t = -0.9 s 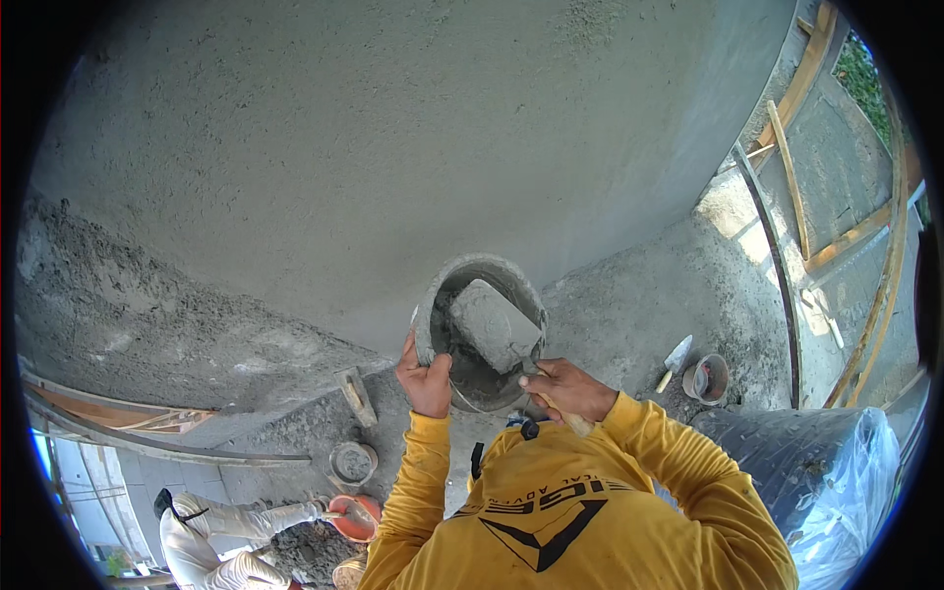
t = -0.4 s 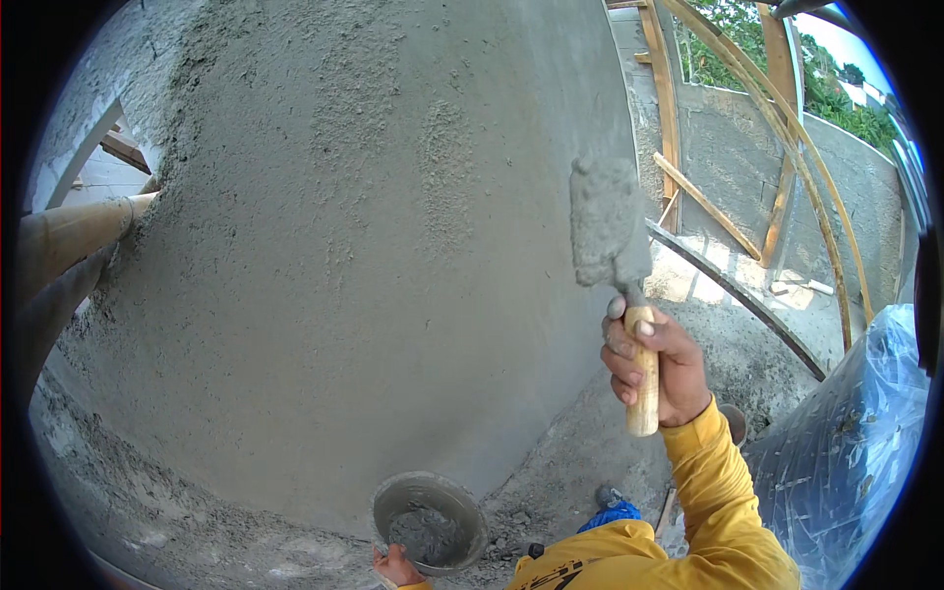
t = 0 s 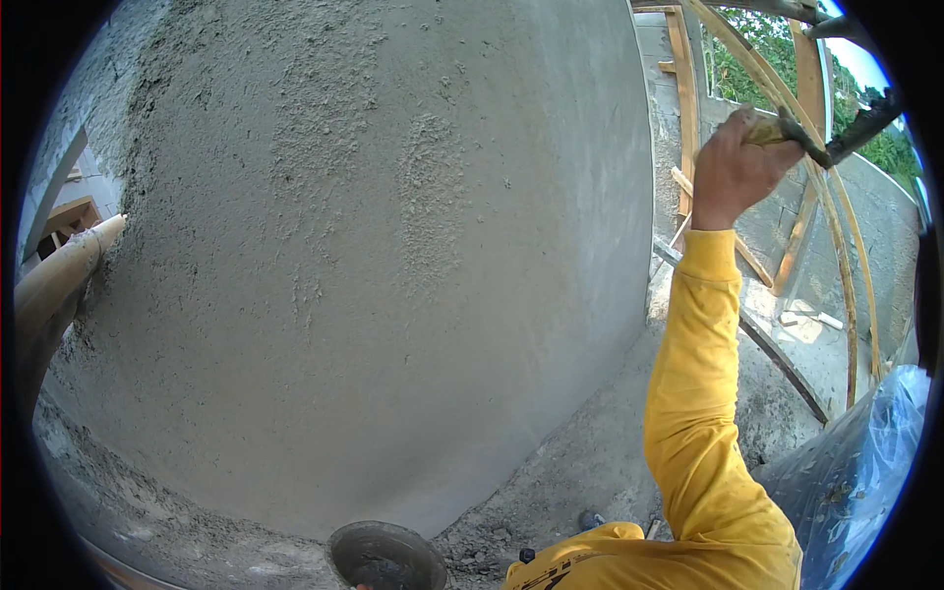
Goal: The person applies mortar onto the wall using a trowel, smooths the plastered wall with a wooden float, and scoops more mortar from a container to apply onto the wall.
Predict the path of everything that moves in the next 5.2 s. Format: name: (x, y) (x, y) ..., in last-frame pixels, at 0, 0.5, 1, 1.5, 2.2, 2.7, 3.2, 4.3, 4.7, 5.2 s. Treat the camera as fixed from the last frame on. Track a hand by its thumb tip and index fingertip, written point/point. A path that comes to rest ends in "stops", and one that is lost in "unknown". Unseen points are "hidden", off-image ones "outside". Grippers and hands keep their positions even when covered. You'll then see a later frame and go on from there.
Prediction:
mortar-coated white bucket: (386, 560) (420, 541) (388, 559) (361, 575) (349, 584) (352, 588) (352, 588) outside outside outside
square-tipped trowel with wooden handle: (838, 147) (449, 501) (423, 528) (383, 585) (627, 522) (366, 568) outside (233, 477) (344, 584) outside
left hand: (361, 583)/(351, 587) (405, 573)/(390, 559) (382, 581)/(368, 556) outside/(336, 569) outside/(312, 589) outside outside/(327, 572) outside outside/(299, 586) outside
right hand: (722, 106)/(752, 113) (504, 503)/(494, 494) (455, 558)/(467, 552) outside (530, 521)/(553, 504) outside/(404, 577) outside (283, 505)/(285, 494) outside outside

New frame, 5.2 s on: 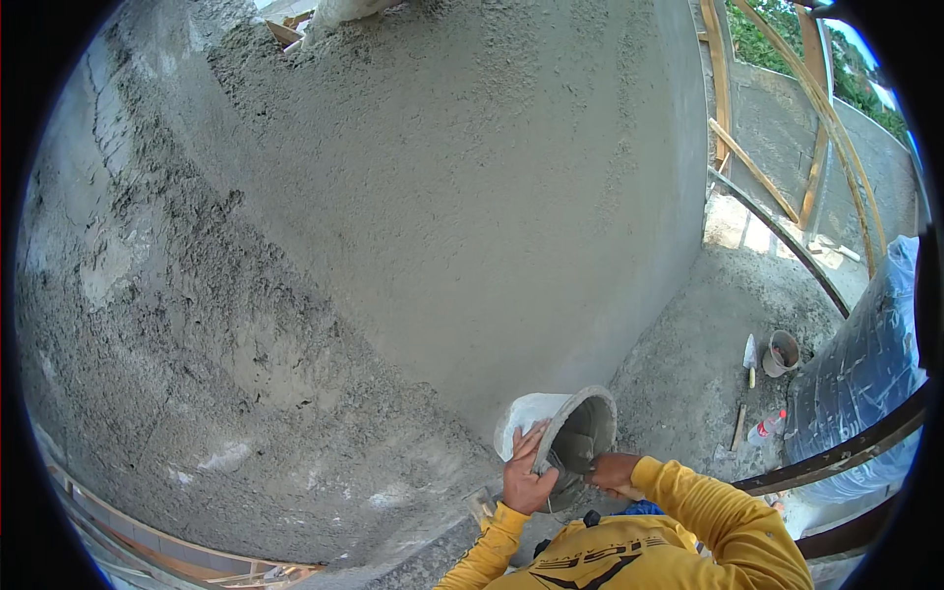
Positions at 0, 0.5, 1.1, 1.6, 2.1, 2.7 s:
mortar-coated white bucket: (559, 444) (548, 438) (502, 460) (480, 482) (556, 439) (598, 403)
square-tipped trowel with wooden handle: (578, 465) (571, 444) (754, 374) (539, 398) (557, 446) (588, 448)
left hand: (547, 465)/(543, 428) (511, 456)/(506, 428) (456, 471)/(456, 468) (437, 495)/(439, 502) (524, 451)/(522, 426) (561, 427)/(569, 390)
right hand: (589, 488)/(602, 485) (573, 477)/(583, 486) (736, 411)/(735, 406) (562, 438)/(564, 427) (580, 473)/(579, 469) (602, 463)/(603, 477)

